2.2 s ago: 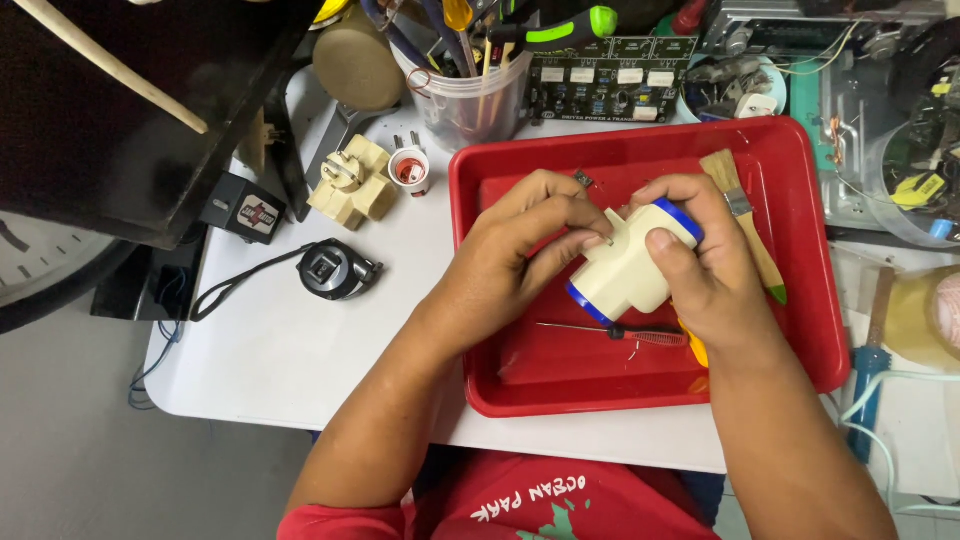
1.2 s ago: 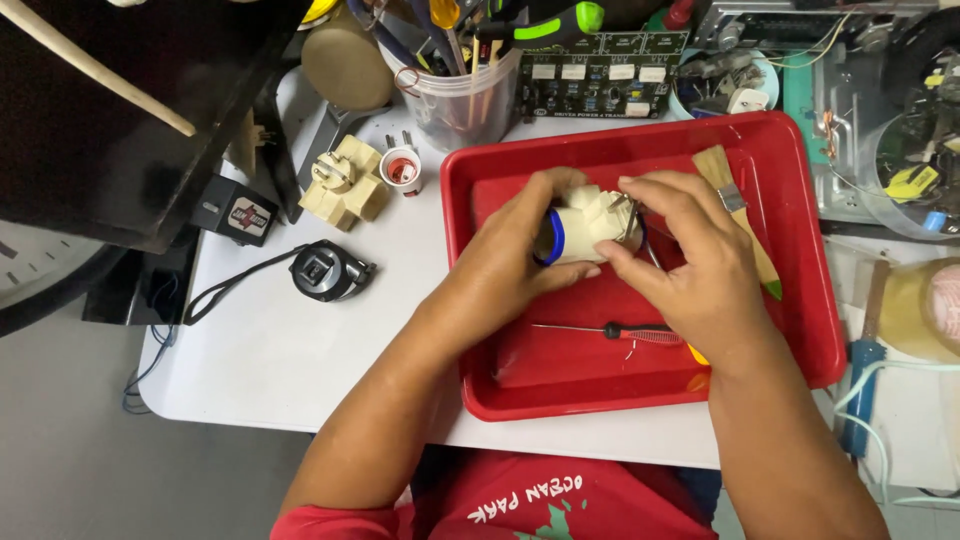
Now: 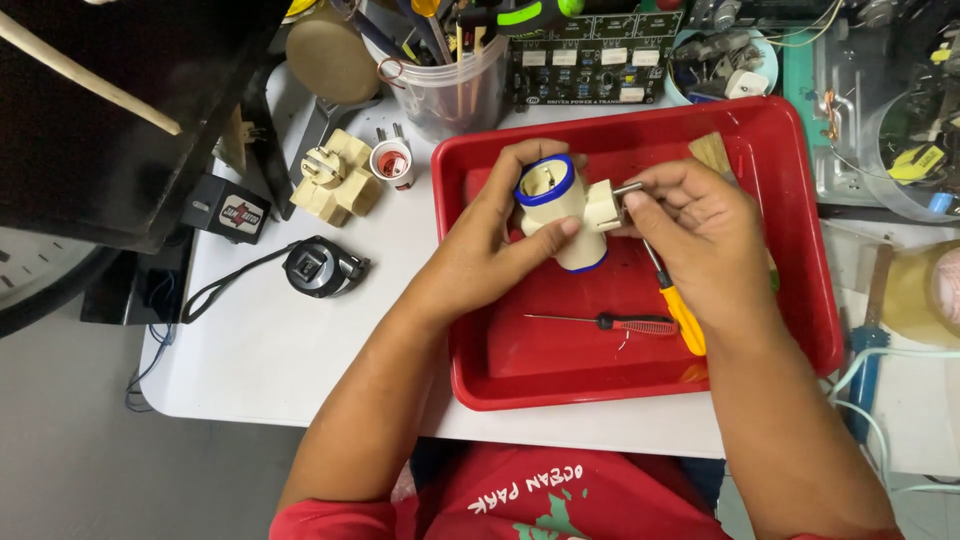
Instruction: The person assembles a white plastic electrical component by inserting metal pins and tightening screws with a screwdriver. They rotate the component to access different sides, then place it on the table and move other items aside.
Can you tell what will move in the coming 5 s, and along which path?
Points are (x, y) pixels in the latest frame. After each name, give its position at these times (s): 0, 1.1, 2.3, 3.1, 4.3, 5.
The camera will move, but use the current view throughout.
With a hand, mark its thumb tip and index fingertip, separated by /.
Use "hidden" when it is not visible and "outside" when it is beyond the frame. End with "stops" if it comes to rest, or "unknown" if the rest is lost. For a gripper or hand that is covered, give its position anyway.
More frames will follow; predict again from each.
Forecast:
cream multi-socket plug adapter with blue rims: (566, 213) (574, 203) (576, 238) (566, 267) (511, 173) (533, 201)
larger red and black screwdriver: hidden hidden hidden (646, 235) (675, 242) (674, 241)
left hand: (574, 224)/(566, 155) (583, 224)/(577, 185) (591, 284)/(590, 199) (583, 275)/(574, 254) (511, 172)/(521, 140) (536, 196)/(555, 189)
right hand: (629, 199)/(631, 184) (641, 235)/(643, 206) (642, 267)/(669, 242) (639, 270)/(635, 262) (669, 258)/(680, 216) (678, 246)/(648, 204)

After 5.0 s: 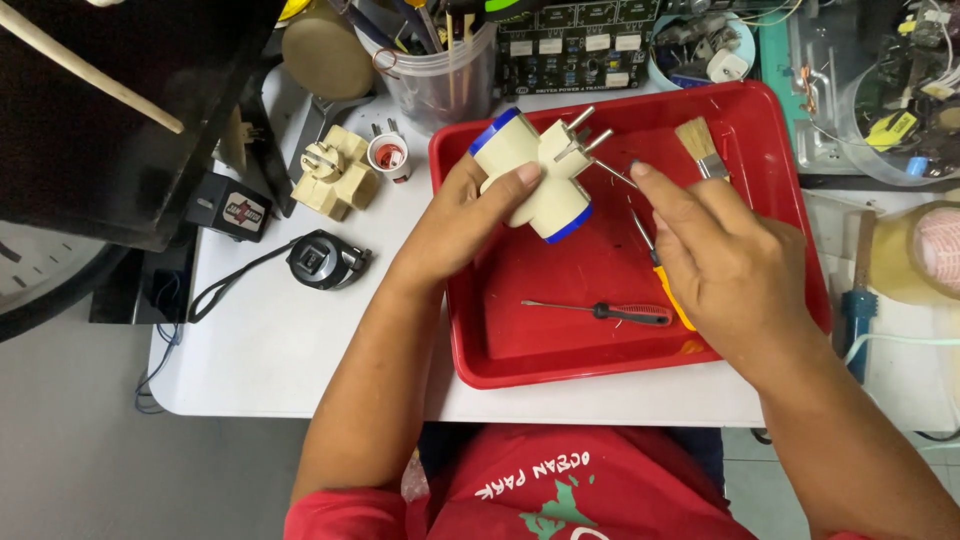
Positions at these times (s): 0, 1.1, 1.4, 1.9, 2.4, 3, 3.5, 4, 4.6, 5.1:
cream multi-socket plug adapter with blue rims: (533, 175) (551, 195) (562, 195) (583, 149) (550, 131) (552, 136) stops
larger red and black screwdriver: (669, 206) (661, 229) (677, 243) (644, 237) (624, 273) (601, 284) (599, 284) (601, 287) (604, 287) (600, 280)
left hand: (536, 169)/(553, 164) (544, 245)/(574, 149) (551, 256)/(569, 134) (552, 170)/(552, 114) (523, 183)/(509, 85) (532, 166)/(508, 93) (526, 160)/(520, 95) (529, 155)/(525, 96) (533, 157)/(529, 98) (526, 153)/(523, 95)
right hand: (673, 212)/(643, 172) (614, 226)/(603, 204) (617, 256)/(620, 225) (593, 213)/(617, 191) (622, 229)/(587, 232) (591, 239)/(570, 184) (582, 229)/(556, 190) (579, 223)/(558, 195) (577, 220)/(551, 194) (574, 212)/(549, 196)

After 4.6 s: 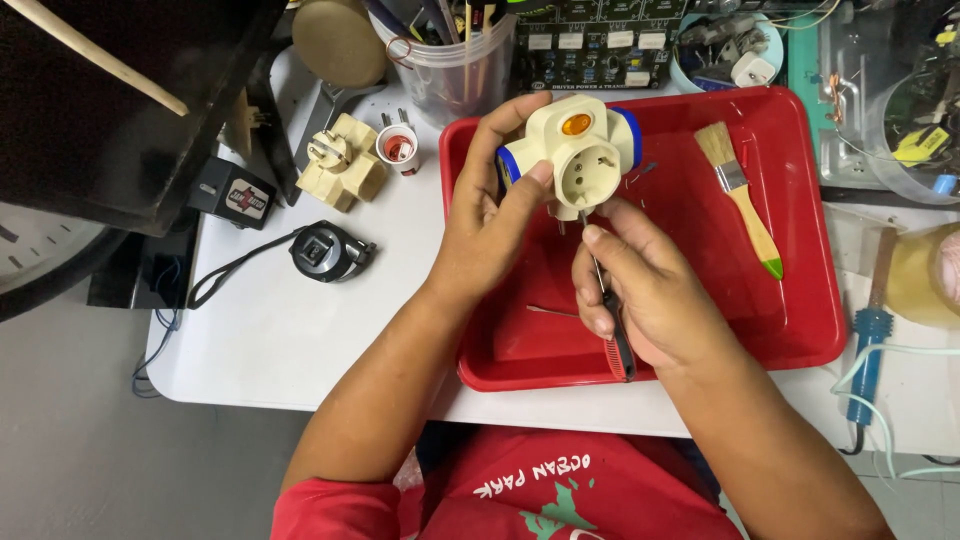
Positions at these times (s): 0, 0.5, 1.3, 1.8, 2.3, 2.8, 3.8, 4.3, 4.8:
cream multi-socket plug adapter with blue rims: (570, 156) (565, 151) (567, 154) (528, 127) (566, 149) (507, 134) (495, 134) (520, 164) (519, 165)
larger red and black screwdriver: (610, 301) (607, 293) (609, 292) (597, 281) (631, 242) (609, 263) (655, 231) (640, 214) (639, 225)
left hand: (544, 165)/(543, 102) (538, 160)/(537, 99) (544, 163)/(540, 102) (486, 120)/(497, 93) (533, 136)/(542, 126) (489, 129)/(502, 94) (462, 107)/(526, 108) (500, 128)/(546, 140) (504, 126)/(558, 138)
right hand: (587, 230)/(560, 201) (583, 221)/(559, 203) (581, 216)/(560, 209) (575, 210)/(558, 205) (603, 159)/(599, 105) (608, 170)/(561, 159) (685, 305)/(655, 252) (676, 258)/(672, 245) (679, 266)/(674, 251)

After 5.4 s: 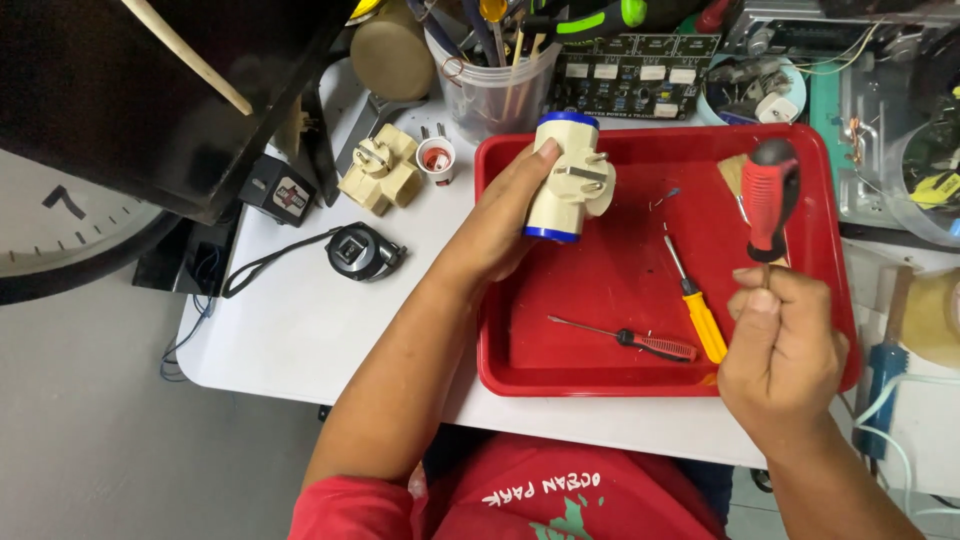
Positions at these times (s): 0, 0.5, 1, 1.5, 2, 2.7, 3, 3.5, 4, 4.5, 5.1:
cream multi-socket plug adapter with blue rims: (564, 177) (575, 151) (579, 149) (577, 148) (577, 148) (580, 148) (579, 150) (603, 168) (561, 183) (556, 181) (562, 195)
larger red and black screwdriver: (766, 251) (677, 226) (683, 227) (672, 240) (763, 268) (667, 238) (680, 246) (787, 248) (726, 261) (650, 269) (684, 268)
left hand: (554, 145)/(591, 153) (581, 167)/(548, 114) (597, 185)/(541, 146) (591, 183)/(551, 111) (591, 185)/(551, 115) (592, 186)/(555, 116) (591, 185)/(553, 118) (602, 203)/(561, 145) (539, 162)/(586, 142) (541, 137)/(596, 148) (552, 147)/(602, 178)
right hand: (761, 297)/(756, 276) (705, 280)/(684, 271) (708, 281)/(685, 272) (700, 294)/(695, 277) (748, 311)/(739, 294) (699, 286)/(691, 270) (711, 296)/(704, 276) (766, 297)/(747, 281) (734, 300)/(713, 300) (681, 304)/(655, 296) (711, 308)/(708, 287)

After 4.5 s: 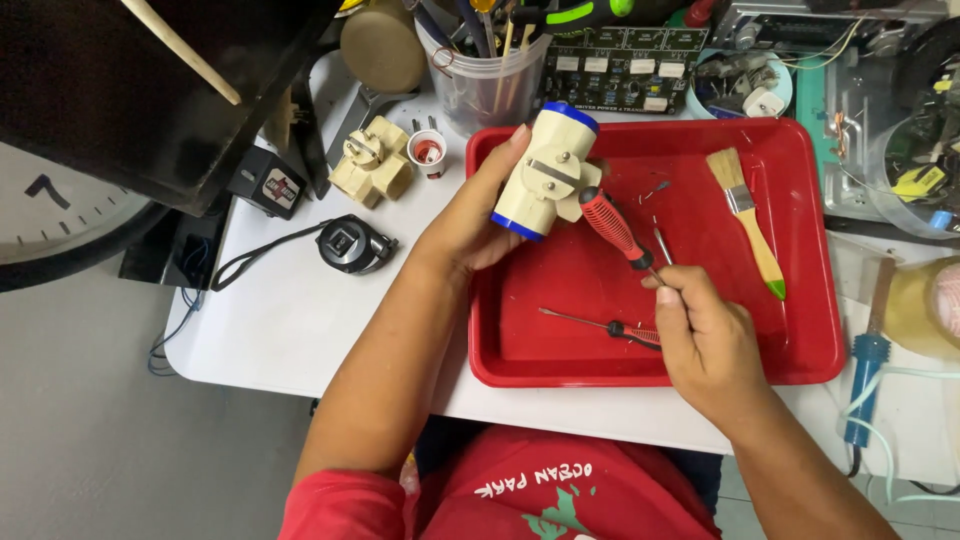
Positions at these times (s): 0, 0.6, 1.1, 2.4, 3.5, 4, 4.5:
cream multi-socket plug adapter with blue rims: (547, 171) (554, 185) (555, 188) (617, 207) (591, 159) stops
larger red and black screwdriver: (641, 260) (674, 258) (727, 285) (690, 142) (667, 253) (697, 244) (678, 245)
left hand: (533, 126)/(588, 138) (544, 136)/(594, 168) (547, 138)/(587, 172) (613, 248)/(602, 167) (616, 196)/(567, 141) (601, 199)/(571, 132) (599, 200)/(568, 134)
right hand: (671, 293)/(646, 286) (700, 297)/(697, 277) (732, 315)/(735, 305) (698, 185)/(680, 199) (678, 285)/(650, 290) (705, 275)/(699, 262) (697, 270)/(692, 258)

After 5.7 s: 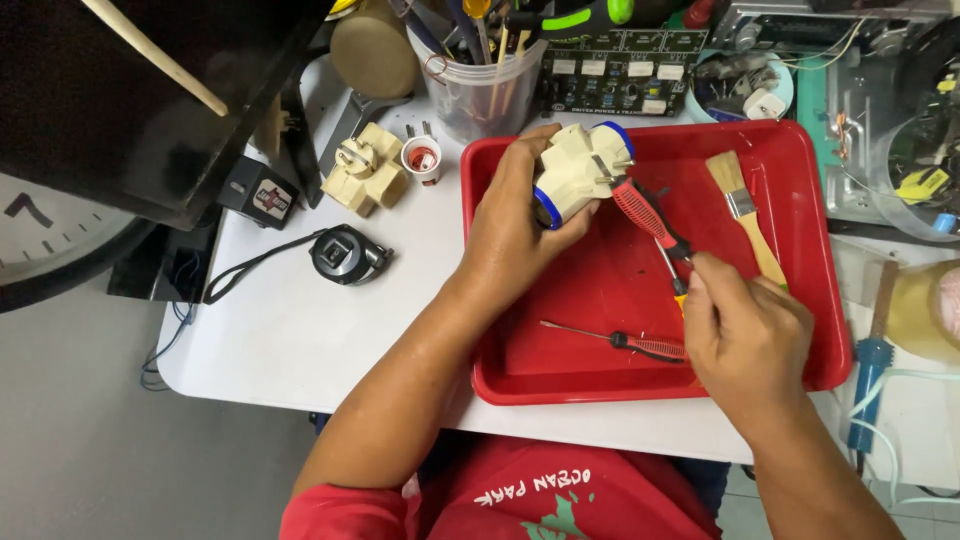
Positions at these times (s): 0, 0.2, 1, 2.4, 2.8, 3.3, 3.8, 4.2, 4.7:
larger red and black screwdriver: (678, 249) (713, 260) (779, 277) (710, 239) (809, 271) (727, 259) (689, 250) (744, 253) (595, 272)
left hand: (591, 209)/(559, 148) (592, 210)/(559, 145) (593, 209)/(560, 145) (600, 209)/(579, 171) (596, 211)/(566, 143) (597, 212)/(567, 147) (599, 213)/(572, 145) (596, 208)/(565, 143) (596, 201)/(552, 136)
right hand: (705, 274)/(696, 262) (721, 285)/(717, 275) (787, 307)/(786, 282) (743, 299)/(740, 275) (806, 315)/(806, 292) (762, 303)/(752, 272) (737, 288)/(721, 266) (759, 301)/(739, 284) (644, 301)/(638, 300)

